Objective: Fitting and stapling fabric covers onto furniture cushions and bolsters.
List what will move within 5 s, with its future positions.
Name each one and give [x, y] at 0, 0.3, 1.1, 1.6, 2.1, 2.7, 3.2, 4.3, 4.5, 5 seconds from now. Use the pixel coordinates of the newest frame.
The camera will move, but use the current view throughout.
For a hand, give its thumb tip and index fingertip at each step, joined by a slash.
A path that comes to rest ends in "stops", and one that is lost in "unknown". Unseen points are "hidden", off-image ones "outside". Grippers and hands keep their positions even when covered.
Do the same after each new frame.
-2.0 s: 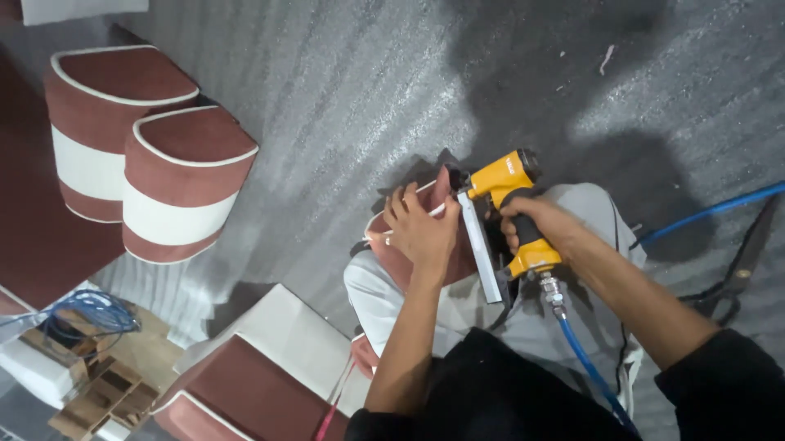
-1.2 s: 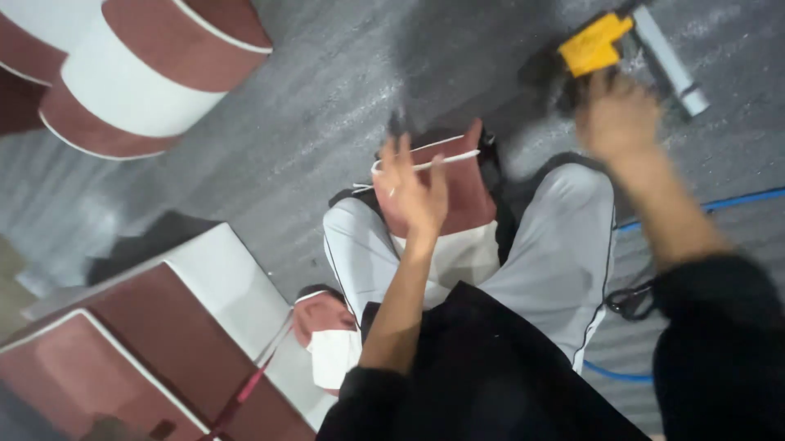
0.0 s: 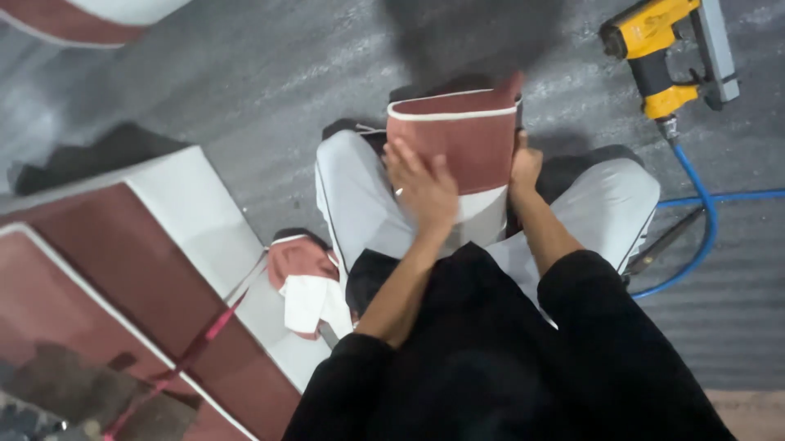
yellow pneumatic staple gun: [665, 55] [665, 55] [665, 55] [665, 55] [587, 184] [597, 150] [700, 100] [706, 115] [701, 125] [571, 202]
red and white striped bolster: [456, 178] [455, 190] [428, 170] [439, 174] [444, 167] [449, 175] [470, 198] [475, 217] [485, 220] [472, 221]
left hand: [433, 159]/[395, 144] [505, 198]/[500, 160] [493, 172]/[444, 140] [487, 175]/[449, 144] [493, 168]/[453, 141] [497, 173]/[452, 139] [422, 150]/[390, 141] [500, 138]/[468, 108] [504, 138]/[471, 111] [505, 144]/[472, 118]
right hand: [517, 133]/[511, 159] [514, 144]/[506, 160] [495, 139]/[479, 159] [601, 90]/[637, 51] [557, 177]/[530, 185] [586, 146]/[579, 154] [508, 113]/[493, 133] [655, 131]/[713, 86] [656, 133]/[703, 99] [559, 184]/[541, 194]

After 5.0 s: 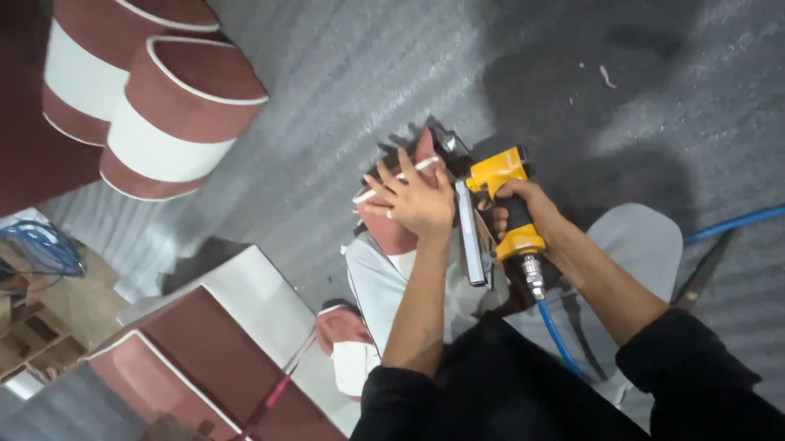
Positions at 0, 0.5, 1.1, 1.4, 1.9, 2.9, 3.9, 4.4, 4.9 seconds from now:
yellow pneumatic staple gun: [503, 206] [481, 166] [434, 170] [434, 170] [434, 170] [434, 170] [387, 232] [400, 249] [398, 240]
red and white striped bolster: [423, 239] [403, 235] [365, 222] [362, 219] [355, 227] [334, 201] [326, 211] [330, 216] [334, 222]
left hand: [440, 162]/[401, 146] [423, 151]/[395, 129] [351, 209]/[319, 225] [322, 206]/[295, 195] [295, 239]/[311, 229] [370, 189]/[319, 170] [364, 190]/[310, 177] [350, 197]/[347, 180] [374, 197]/[373, 194]
right hand: [501, 189]/[489, 202] [484, 147]/[466, 165] [376, 237]/[398, 208] [373, 199]/[388, 186] [391, 175]/[401, 182] [402, 150]/[396, 169] [409, 211]/[398, 220] [411, 236]/[411, 253] [402, 222]/[398, 233]

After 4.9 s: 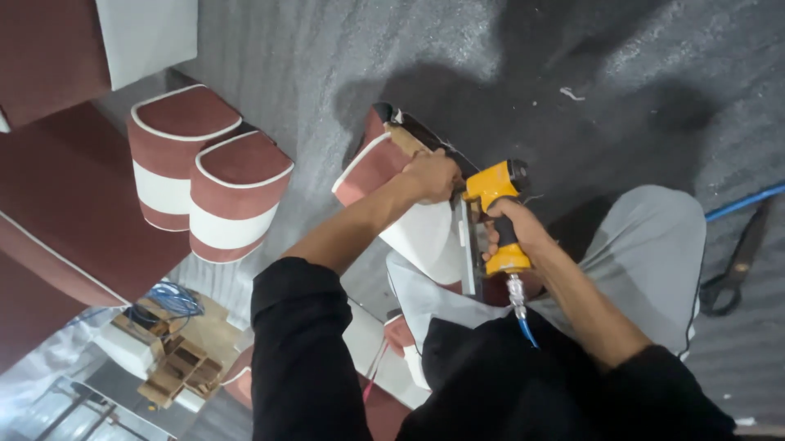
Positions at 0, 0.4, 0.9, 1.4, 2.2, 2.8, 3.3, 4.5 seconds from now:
yellow pneumatic staple gun: [495, 220] [522, 242] [488, 250] [538, 172] [453, 117] stops
red and white striped bolster: [411, 214] [413, 233] [402, 213] [410, 201] [405, 143] [460, 132] [454, 164] [446, 192]
left hand: [455, 184]/[453, 182] [443, 207]/[438, 198] [458, 217]/[453, 213] [475, 237]/[466, 199] [407, 193]/[402, 187] [389, 181]/[423, 161] [460, 246]/[470, 218] [378, 151]/[403, 164]
right hand: [492, 206]/[487, 220] [519, 223]/[517, 238] [498, 244]/[491, 253] [529, 183]/[581, 148] [482, 175]/[492, 161] [514, 133]/[521, 126] [539, 130]/[536, 138] [446, 128]/[453, 113]

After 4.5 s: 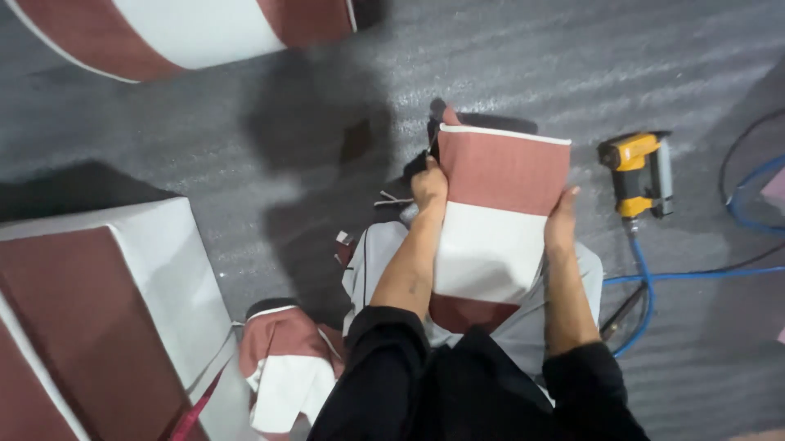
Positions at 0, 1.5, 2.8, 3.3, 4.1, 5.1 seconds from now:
yellow pneumatic staple gun: [638, 174] [640, 182] [534, 179] [607, 230] [628, 212] [628, 212]
red and white striped bolster: [493, 230] [506, 234] [490, 223] [482, 250] [496, 230] [501, 228]
left hand: [432, 156]/[436, 180] [420, 165]/[436, 184] [438, 149]/[452, 164] [456, 166]/[447, 148] [454, 172]/[460, 174] [442, 154]/[459, 168]
right hand: [573, 189]/[550, 175] [616, 206]/[643, 187] [520, 217]/[532, 194] [606, 229]/[627, 204] [481, 171]/[477, 157] [520, 170]/[516, 140]

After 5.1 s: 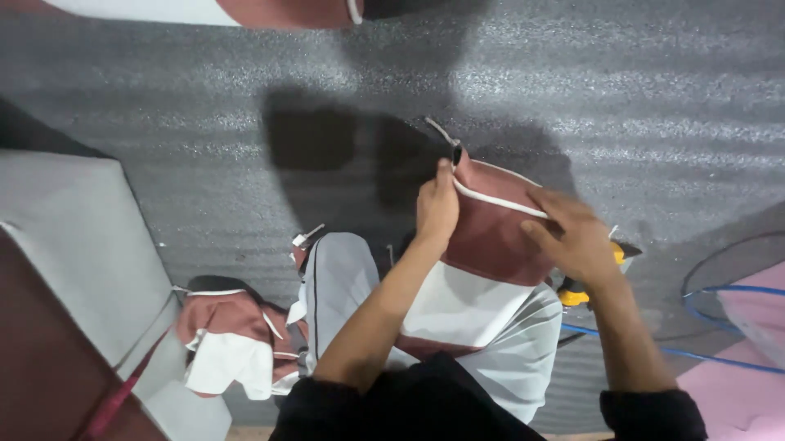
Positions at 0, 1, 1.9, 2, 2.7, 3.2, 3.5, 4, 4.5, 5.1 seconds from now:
yellow pneumatic staple gun: [601, 272] [601, 272] [622, 296] [656, 286] [447, 174] [503, 184] [617, 295] [617, 284] stops
red and white striped bolster: [478, 269] [492, 274] [485, 250] [486, 249] [522, 230] [499, 232] [475, 246] [510, 211] [514, 210] [524, 215]
left hand: [446, 163]/[457, 180] [449, 135]/[460, 161] [464, 129]/[475, 151] [464, 127]/[476, 149] [511, 125]/[504, 111] [490, 117]/[495, 123] [452, 173]/[441, 172] [435, 224]/[428, 243] [427, 204]/[424, 225] [433, 201]/[439, 219]
right hand: [525, 225]/[533, 189] [468, 197]/[471, 175] [624, 281]/[621, 279] [658, 281]/[652, 275] [425, 175]/[459, 171] [510, 217]/[512, 211] [600, 282]/[618, 276] [541, 264]/[566, 248] [554, 243]/[560, 231] [547, 269]/[572, 254]

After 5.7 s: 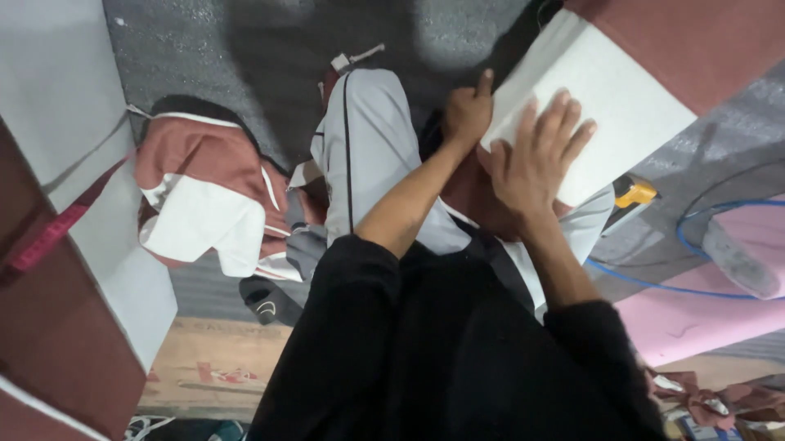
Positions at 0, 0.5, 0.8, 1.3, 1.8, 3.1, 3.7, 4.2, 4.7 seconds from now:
yellow pneumatic staple gun: [630, 200] [644, 196] [663, 205] [599, 86] [582, 86] [598, 207] [598, 207] [656, 201] outside
red and white striped bolster: [589, 110] [592, 104] [611, 86] [634, 25] [632, 25] [551, 110] [541, 113] [573, 78] [567, 88]
left hand: [488, 71]/[483, 101] [496, 62]/[491, 101] [506, 55]/[502, 91] [534, 45]/[527, 72] [530, 50]/[523, 75] [456, 37]/[441, 57] [479, 48]/[472, 75] [521, 19]/[508, 56] outside/[530, 25]
right hand: [507, 143]/[539, 104] [628, 189]/[649, 199] [656, 194]/[658, 191] [571, 101]/[561, 102] [509, 86]/[538, 96] [681, 136]/[684, 110] [620, 206]/[618, 204] [656, 194]/[660, 194] [549, 18]/outside

